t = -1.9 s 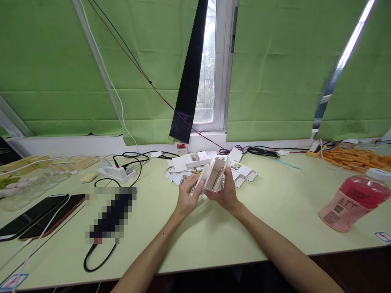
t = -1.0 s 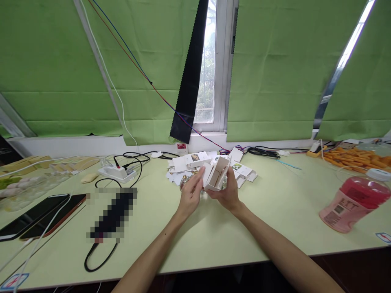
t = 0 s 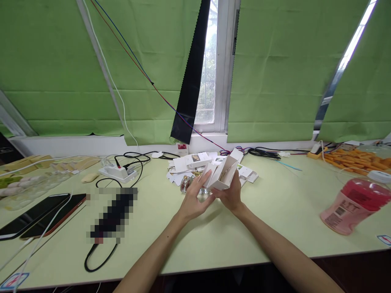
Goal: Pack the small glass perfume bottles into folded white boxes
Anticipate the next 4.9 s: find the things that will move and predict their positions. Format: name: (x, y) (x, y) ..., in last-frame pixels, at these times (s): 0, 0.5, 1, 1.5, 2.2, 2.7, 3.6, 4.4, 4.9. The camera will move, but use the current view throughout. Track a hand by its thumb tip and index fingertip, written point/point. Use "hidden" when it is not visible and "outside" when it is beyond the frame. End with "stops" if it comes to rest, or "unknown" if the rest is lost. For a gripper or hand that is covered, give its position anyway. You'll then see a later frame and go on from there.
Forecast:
white cardboard folding box: (221, 173) (220, 173) (218, 173) (216, 172) (214, 172) (212, 172) stops
left hand: (213, 194)/(210, 171) (214, 195)/(211, 171) (212, 192)/(210, 171) (212, 192)/(211, 172) (211, 191)/(212, 175) (211, 192)/(212, 180) (209, 190)/(209, 184) stops
right hand: (212, 185)/(225, 167) (211, 184)/(225, 165) (209, 185)/(222, 167) (209, 185)/(221, 166) (207, 184)/(220, 166) (206, 184)/(218, 165) stops

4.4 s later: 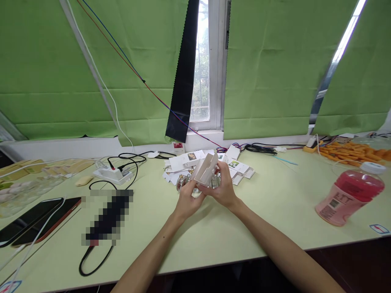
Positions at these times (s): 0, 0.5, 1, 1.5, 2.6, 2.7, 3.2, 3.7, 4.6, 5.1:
left hand: (204, 188)/(205, 183) (204, 188)/(204, 184) (204, 188)/(203, 186) (204, 188)/(203, 187) (206, 190)/(203, 177) (205, 190)/(203, 177) (205, 189)/(203, 175) (204, 190)/(205, 178) (205, 191)/(207, 180) (206, 192)/(208, 181)
right hand: (200, 183)/(211, 163) (200, 183)/(211, 163) (199, 183)/(211, 162) (200, 183)/(211, 163) (202, 184)/(215, 165) (202, 184)/(214, 164) (202, 182)/(213, 160) (200, 185)/(212, 161) (200, 187)/(221, 157) (201, 187)/(224, 160)

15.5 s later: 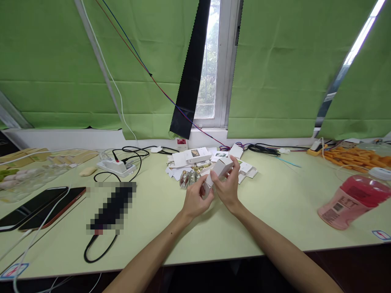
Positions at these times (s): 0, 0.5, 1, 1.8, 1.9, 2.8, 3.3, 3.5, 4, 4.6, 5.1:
left hand: (211, 190)/(211, 177) (212, 191)/(206, 185) (212, 190)/(209, 189) (213, 190)/(210, 188) (213, 189)/(209, 189) (213, 188)/(209, 190) (213, 188)/(208, 191) (213, 187)/(207, 189) (209, 181)/(204, 186) stops

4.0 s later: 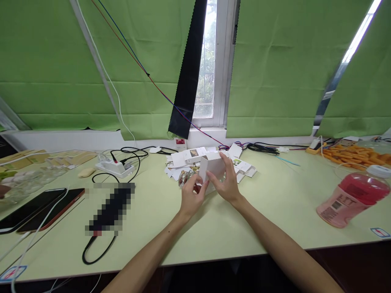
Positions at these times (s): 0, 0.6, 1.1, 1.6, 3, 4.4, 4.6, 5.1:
left hand: (208, 181)/(203, 186) (207, 181)/(204, 188) (207, 180)/(204, 189) (208, 181)/(204, 189) (209, 183)/(205, 190) (207, 183)/(204, 185) (207, 183)/(203, 180) (207, 184)/(202, 176)

